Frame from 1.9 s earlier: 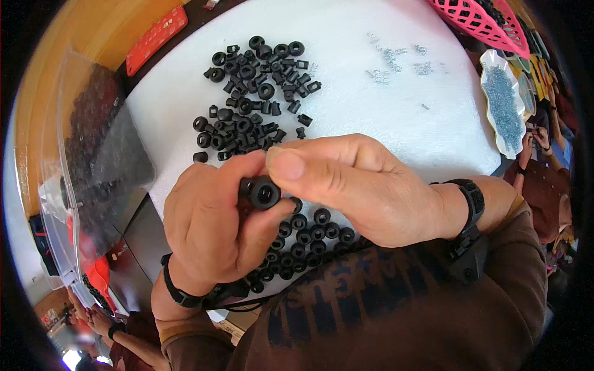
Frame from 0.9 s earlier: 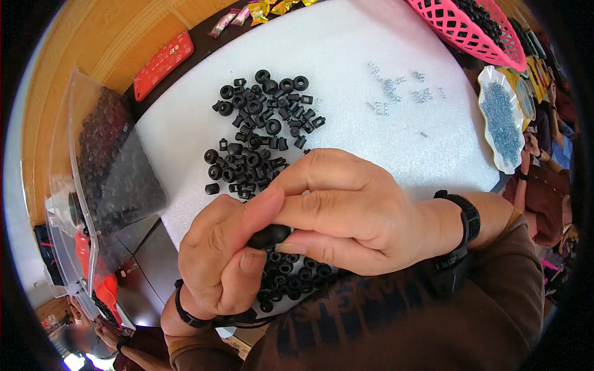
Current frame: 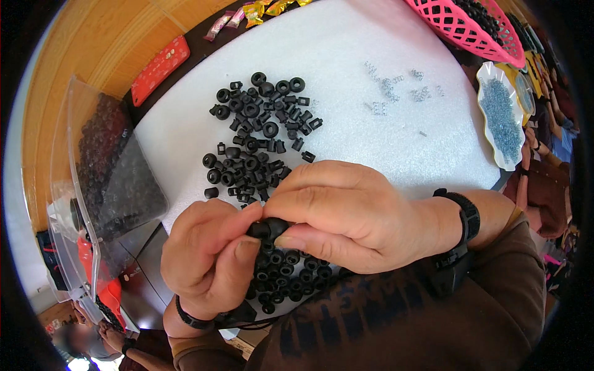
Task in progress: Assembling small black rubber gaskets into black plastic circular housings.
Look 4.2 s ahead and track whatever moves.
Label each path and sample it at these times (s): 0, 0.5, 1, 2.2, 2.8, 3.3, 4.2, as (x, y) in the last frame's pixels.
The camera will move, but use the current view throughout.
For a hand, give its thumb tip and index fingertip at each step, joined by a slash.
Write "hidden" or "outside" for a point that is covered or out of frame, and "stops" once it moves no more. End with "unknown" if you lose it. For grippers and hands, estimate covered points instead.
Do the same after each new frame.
black round plastic housing: (275, 227) (277, 220) (276, 231) (279, 242) (285, 244) stops
small black plunger insert: (257, 229) (262, 220) (267, 233) (268, 237) (274, 239) (279, 240) hidden
left hand: (255, 237)/(252, 207) (272, 232)/(256, 188) (272, 231)/(252, 209) (292, 234)/(243, 243) (294, 236)/(258, 240) (298, 245)/(257, 239) (214, 287)/(217, 283)
right hand: (288, 243)/(269, 209) (293, 233)/(268, 211) (295, 243)/(267, 232) (288, 238)/(277, 246) (297, 249)/(293, 263) (294, 236)/(294, 250) (311, 238)/(311, 256)

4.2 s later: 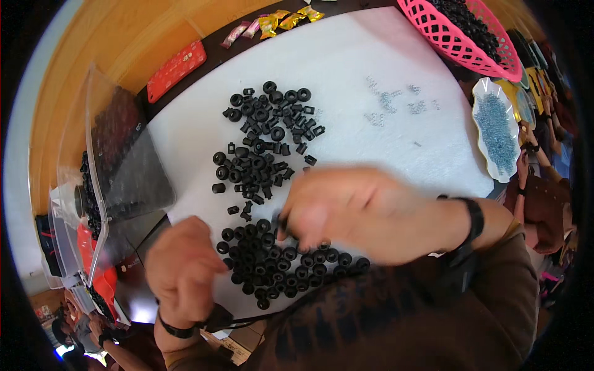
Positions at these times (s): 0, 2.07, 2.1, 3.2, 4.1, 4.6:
black round plastic housing: hidden hidden hidden (259, 201) (317, 226) (337, 239)
left hand: (215, 265)/(217, 265) (240, 166)/(237, 160) (241, 167)/(239, 161) (237, 192)/(243, 173) (307, 233)/(276, 194) (328, 255)/(334, 239)
right hand: (304, 217)/(304, 240) (302, 156)/(287, 140) (300, 159)/(288, 145) (328, 204)/(311, 186) (344, 248)/(322, 198) (356, 248)/(327, 221)

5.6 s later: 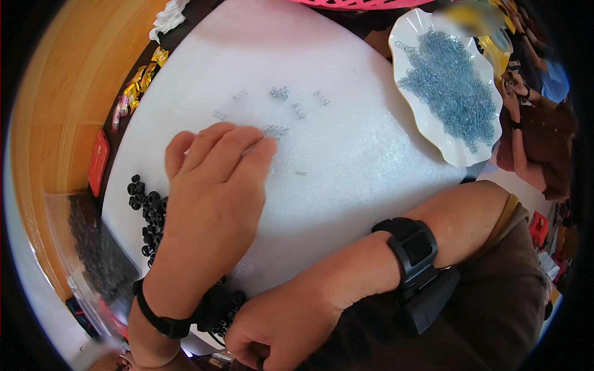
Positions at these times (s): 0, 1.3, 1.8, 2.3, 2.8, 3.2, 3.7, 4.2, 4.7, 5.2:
black round plastic housing: (264, 363) hidden (203, 323) (219, 356) (228, 349) (258, 358) (303, 337) (305, 335) (281, 331) (247, 331)
small metal spring: hidden hidden (128, 301) (215, 355) (227, 349) (256, 358) (300, 337) (302, 334) (277, 330) (243, 335)
left hand: (253, 174)/(266, 145) (226, 55)/(221, 49) (109, 300)/(109, 282) (218, 361)/(206, 352) (229, 362)/(218, 343) (281, 352)/(275, 344) (293, 360)/(295, 351) (287, 332)/(295, 321) (227, 293)/(217, 283) (221, 291)/(212, 278)
right hand: outside/(266, 367) outside/(279, 368) (209, 338)/(201, 317) (227, 365)/(216, 351) (238, 358)/(221, 343) (260, 367)/(252, 346) (308, 342)/(292, 330) (310, 338)/(295, 327) (288, 334)/(268, 324) (254, 339)/(250, 325)

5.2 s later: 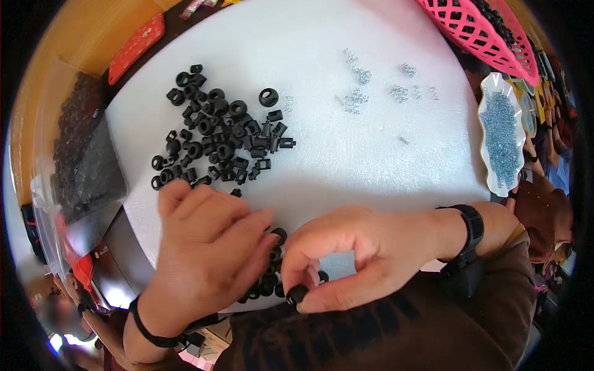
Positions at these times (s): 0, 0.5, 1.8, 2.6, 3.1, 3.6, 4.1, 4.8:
black round plastic housing: (298, 296) (306, 272) (149, 231) (172, 208) (177, 206) (178, 212) (177, 219) (186, 231)
small metal spring: (291, 301) (298, 276) (142, 230) hidden hidden hidden hidden hidden
small black plunger insert: hidden hidden (132, 228) (174, 208) (173, 211) (172, 214) (171, 217) (177, 230)
left hand: (257, 241)/(263, 219) (266, 159)/(287, 134) (137, 237)/(114, 210) (183, 216)/(156, 185) (183, 212)/(152, 187) (195, 224)/(165, 184) (194, 216)/(160, 204) (196, 237)/(161, 232)
right hand: (311, 306)/(301, 288) (323, 290)/(299, 270) (165, 258)/(142, 223) (178, 227)/(174, 212) (177, 211)/(168, 204) (169, 218)/(164, 216) (172, 232)/(172, 221) (175, 247)/(189, 250)

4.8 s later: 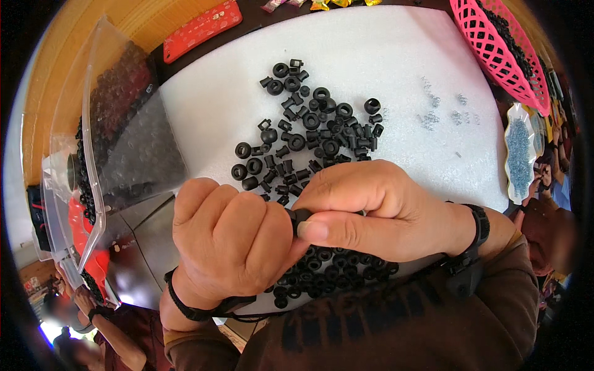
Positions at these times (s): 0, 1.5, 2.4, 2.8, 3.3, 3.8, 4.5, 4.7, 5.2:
black round plastic housing: (372, 106) (372, 106) (367, 101) (440, 143) (438, 157) (442, 168) (426, 171) (437, 161) (435, 158)
small metal spring: (386, 115) (386, 115) (386, 115) (386, 115) hidden hidden (386, 114) (389, 109) (427, 156)
left hand: (295, 228)/(266, 223) (217, 255)/(206, 265) (349, 106)/(368, 92) (439, 168)/(430, 124) (395, 170)/(435, 137) (400, 178)/(437, 148) (372, 121)/(379, 108) (371, 112)/(383, 106) (398, 163)/(416, 140)

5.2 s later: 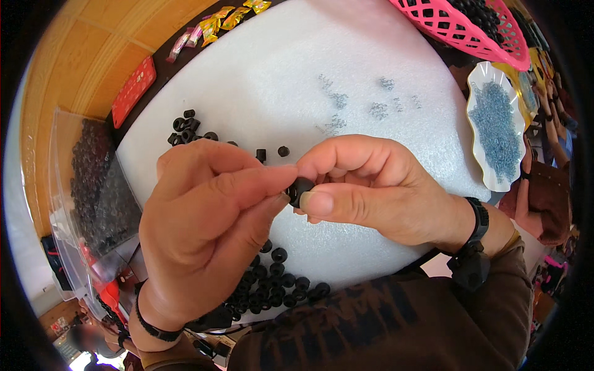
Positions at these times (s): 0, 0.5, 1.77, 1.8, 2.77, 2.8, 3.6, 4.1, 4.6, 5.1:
black round plastic housing: (300, 192) (311, 278) (328, 247) (329, 248) (300, 201) (294, 204) (151, 269) (164, 253) (168, 250) (181, 242)
small metal spring: (289, 192) (301, 286) (327, 254) (327, 255) (304, 195) (299, 197) (169, 255) (178, 245) hidden hidden
small black plunger insert: hidden hidden hidden hidden (178, 157) (174, 172) (144, 258) (167, 249) (177, 243) (188, 237)
left hand: (256, 205)/(272, 177) (211, 263)/(201, 205) (181, 129)/(187, 117) (180, 130)/(186, 120) (166, 169)/(171, 152) (162, 182)/(168, 163) (148, 269)/(133, 242) (170, 258)/(155, 236) (182, 250)/(160, 231) (203, 236)/(159, 221)
right hand: (320, 202)/(292, 186) (329, 294)/(299, 276) (337, 264)/(312, 237) (338, 264)/(312, 237) (314, 206)/(295, 195) (311, 204)/(294, 195) (168, 270)/(159, 250) (178, 254)/(172, 242) (184, 257)/(175, 243) (194, 242)/(179, 231)

